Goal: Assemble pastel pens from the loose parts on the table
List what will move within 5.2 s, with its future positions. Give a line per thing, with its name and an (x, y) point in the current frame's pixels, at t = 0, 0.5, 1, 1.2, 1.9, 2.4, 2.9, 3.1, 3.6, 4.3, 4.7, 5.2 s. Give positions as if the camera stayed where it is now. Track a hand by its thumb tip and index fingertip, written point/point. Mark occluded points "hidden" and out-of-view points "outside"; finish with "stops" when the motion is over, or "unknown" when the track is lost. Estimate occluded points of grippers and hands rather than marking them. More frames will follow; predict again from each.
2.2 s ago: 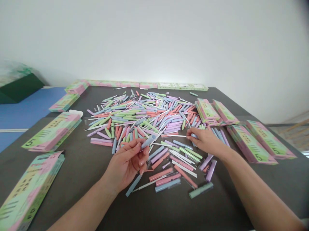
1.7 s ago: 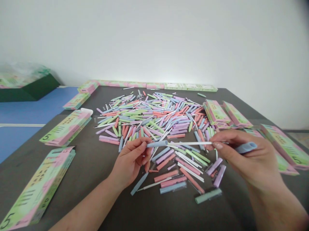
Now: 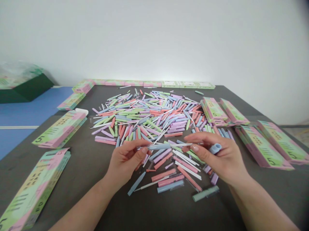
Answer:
light blue pen barrel: (158, 147) (158, 148) (157, 147) (158, 148) (151, 143) (153, 145) (160, 152) (162, 153) (163, 154) (161, 151) stops
light blue pen tip section: (215, 149) (218, 151) (226, 149) (222, 151) (206, 142) (209, 146) (188, 153) (189, 154) (190, 156) (187, 150) stops
white ink refill: (180, 145) (181, 146) (182, 143) (181, 145) (174, 141) (176, 144) hidden hidden hidden hidden hidden hidden
left hand: (148, 149)/(150, 144) (149, 151)/(150, 145) (148, 149)/(150, 144) (148, 150)/(150, 145) (144, 147)/(143, 139) (143, 148)/(144, 141) (149, 154)/(153, 149) (151, 155)/(155, 151) (151, 156)/(156, 152) (150, 154)/(155, 149) stops
right hand: (189, 147)/(186, 141) (190, 147)/(191, 145) (199, 142)/(196, 139) (194, 145)/(195, 144) (203, 149)/(193, 133) (200, 151)/(198, 143) (190, 159)/(182, 150) (189, 159)/(184, 153) (186, 160)/(181, 155) (182, 154)/(183, 152) (183, 154)/(180, 149) (184, 152)/(181, 153)

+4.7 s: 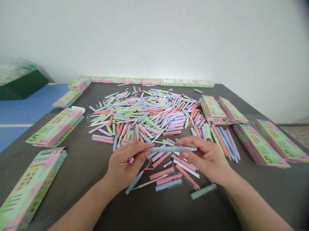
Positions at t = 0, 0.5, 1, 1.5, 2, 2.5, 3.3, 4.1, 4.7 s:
left hand: (146, 153)/(152, 148) (146, 152)/(152, 147) (145, 152)/(150, 146) (146, 151)/(151, 147) (146, 151)/(151, 146) (146, 152)/(152, 147) (147, 151)/(152, 147) (148, 152)/(156, 150) (147, 145)/(150, 147)
right hand: (181, 153)/(179, 148) (182, 150)/(179, 152) (182, 157)/(181, 144) (184, 151)/(182, 153) (183, 153)/(182, 144) (183, 151)/(181, 150) (184, 155)/(178, 148) (181, 154)/(178, 156) (179, 153)/(176, 150)

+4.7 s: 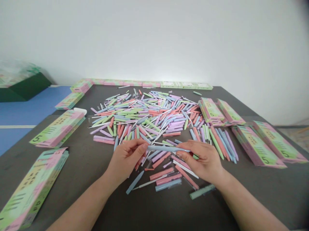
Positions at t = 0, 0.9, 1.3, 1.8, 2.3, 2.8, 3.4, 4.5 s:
light blue pen barrel: (157, 148) (154, 147) (171, 125) (214, 124) hidden hidden hidden hidden
light blue pen tip section: (179, 150) (176, 150) (189, 131) (221, 134) hidden hidden hidden hidden
light blue pen barrel: (193, 135) (193, 135) (193, 135) (193, 135) (193, 135) (193, 135) (193, 135) (187, 132)
left hand: (147, 145)/(150, 148) (146, 147)/(147, 145) (147, 145)/(145, 135) (146, 148)/(148, 146) (146, 148)/(148, 146) (147, 148)/(148, 147) (147, 148)/(148, 147) (149, 150)/(150, 145)
right hand: (178, 153)/(175, 150) (174, 153)/(171, 150) (193, 133)/(190, 133) (220, 136)/(224, 142) (220, 138)/(225, 141) (194, 138)/(196, 139) (193, 139)/(198, 140) (189, 138)/(187, 136)

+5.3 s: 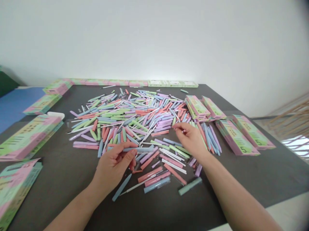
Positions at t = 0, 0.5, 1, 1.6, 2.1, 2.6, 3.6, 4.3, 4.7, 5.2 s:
light blue pen barrel: (135, 150) (135, 149) (136, 150) (136, 149) (136, 149) (137, 150) (137, 149) (130, 147) (132, 147) (143, 154)
small blue pen clicker: hidden hidden hidden hidden hidden hidden (182, 123) (157, 146) (162, 140) (157, 153)
left hand: (135, 151)/(137, 148) (135, 150)/(137, 148) (135, 151)/(136, 148) (135, 151)/(137, 148) (134, 151)/(136, 148) (135, 151)/(137, 148) (135, 151)/(137, 148) (126, 149)/(129, 144) (130, 151)/(131, 145) (141, 161)/(144, 152)
right hand: (179, 131)/(173, 129) (191, 130)/(189, 131) (187, 132)/(184, 134) (184, 133)/(178, 131) (185, 128)/(181, 127) (181, 128)/(178, 126) (180, 127)/(179, 126) (160, 146)/(157, 136) (164, 140)/(164, 133) (160, 152)/(160, 145)

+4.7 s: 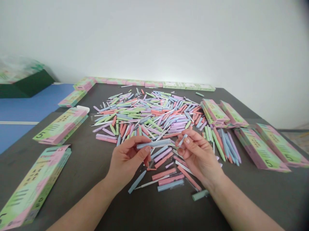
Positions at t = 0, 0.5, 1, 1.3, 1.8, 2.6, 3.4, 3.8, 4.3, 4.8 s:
light blue pen barrel: (153, 144) (162, 152) (146, 137) (144, 148) (153, 154) (155, 156) (157, 151) (155, 150) (155, 150) (148, 145)
small blue pen clicker: (182, 141) (179, 152) (174, 157) (178, 152) (176, 149) (167, 148) hidden hidden hidden hidden
white ink refill: (194, 141) (194, 141) (194, 141) (194, 141) (194, 141) (194, 141) (194, 141) (194, 141) (194, 139) (195, 135)
left hand: (150, 148)/(150, 142) (159, 158)/(162, 150) (154, 149)/(152, 146) (153, 151)/(152, 147) (158, 158)/(157, 152) (160, 159)/(162, 155) (158, 153)/(159, 148) (157, 152)/(161, 146) (159, 152)/(160, 147) (152, 142)/(151, 138)
right hand: (185, 140)/(185, 134) (182, 151)/(182, 145) (175, 161)/(180, 150) (179, 154)/(184, 147) (175, 153)/(180, 147) (168, 149)/(168, 147) (196, 131)/(195, 134) (194, 140)/(197, 144) (195, 142)/(198, 145) (195, 139)/(197, 144)

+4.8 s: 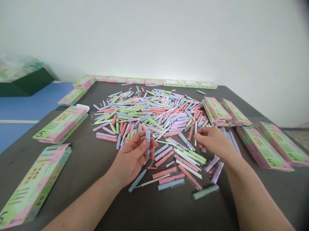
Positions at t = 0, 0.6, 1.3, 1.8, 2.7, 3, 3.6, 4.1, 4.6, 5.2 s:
light blue pen barrel: (148, 144) (151, 146) (153, 149) (159, 152) (165, 151) (164, 152) (162, 151) (162, 153) (160, 154) (158, 163)
white ink refill: (196, 133) (185, 138) (179, 147) (181, 142) (187, 139) (188, 140) (188, 140) (184, 142) (195, 144) (198, 144)
left hand: (152, 141)/(151, 137) (153, 143)/(155, 139) (155, 144)/(159, 142) (162, 153)/(165, 148) (164, 155)/(165, 150) (164, 155)/(165, 151) (162, 157)/(164, 150) (163, 158)/(165, 151) (162, 158)/(166, 152) (157, 168)/(166, 161)
right hand: (196, 138)/(197, 142) (186, 133)/(184, 137) (184, 142)/(184, 130) (196, 133)/(192, 134) (179, 139)/(174, 143) (178, 140)/(175, 144) (178, 141)/(174, 146) (179, 143)/(174, 146) (195, 145)/(188, 144) (218, 143)/(208, 144)

